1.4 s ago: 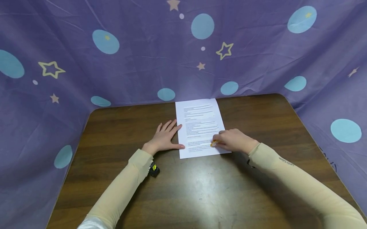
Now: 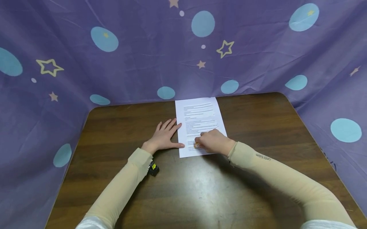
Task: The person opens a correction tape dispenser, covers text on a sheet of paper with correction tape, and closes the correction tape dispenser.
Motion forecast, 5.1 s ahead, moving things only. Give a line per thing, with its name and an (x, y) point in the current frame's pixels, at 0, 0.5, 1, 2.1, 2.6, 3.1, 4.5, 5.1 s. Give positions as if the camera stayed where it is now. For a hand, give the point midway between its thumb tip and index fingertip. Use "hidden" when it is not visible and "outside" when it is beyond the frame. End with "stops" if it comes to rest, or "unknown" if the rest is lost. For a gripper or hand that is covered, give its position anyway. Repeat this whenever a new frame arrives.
orange and clear correction tape dispenser: (198, 144) (203, 144) (215, 143) (220, 142) (199, 146) (191, 148) (212, 146) (215, 147)
right hand: (197, 146) (202, 145) (214, 144) (219, 143) (198, 147) (190, 149) (211, 147) (214, 148)

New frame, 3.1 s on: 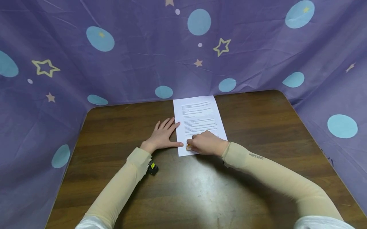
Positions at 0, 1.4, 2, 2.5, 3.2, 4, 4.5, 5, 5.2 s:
orange and clear correction tape dispenser: (190, 147) (210, 144) (214, 145) (217, 130) (207, 125) (204, 125) (205, 125) stops
left hand: (176, 133) (176, 133) (176, 133) (174, 130) (193, 133) (195, 132) (192, 131) stops
right hand: (188, 148) (209, 146) (212, 146) (215, 132) (202, 127) (200, 127) (202, 126) (202, 130) (204, 128)

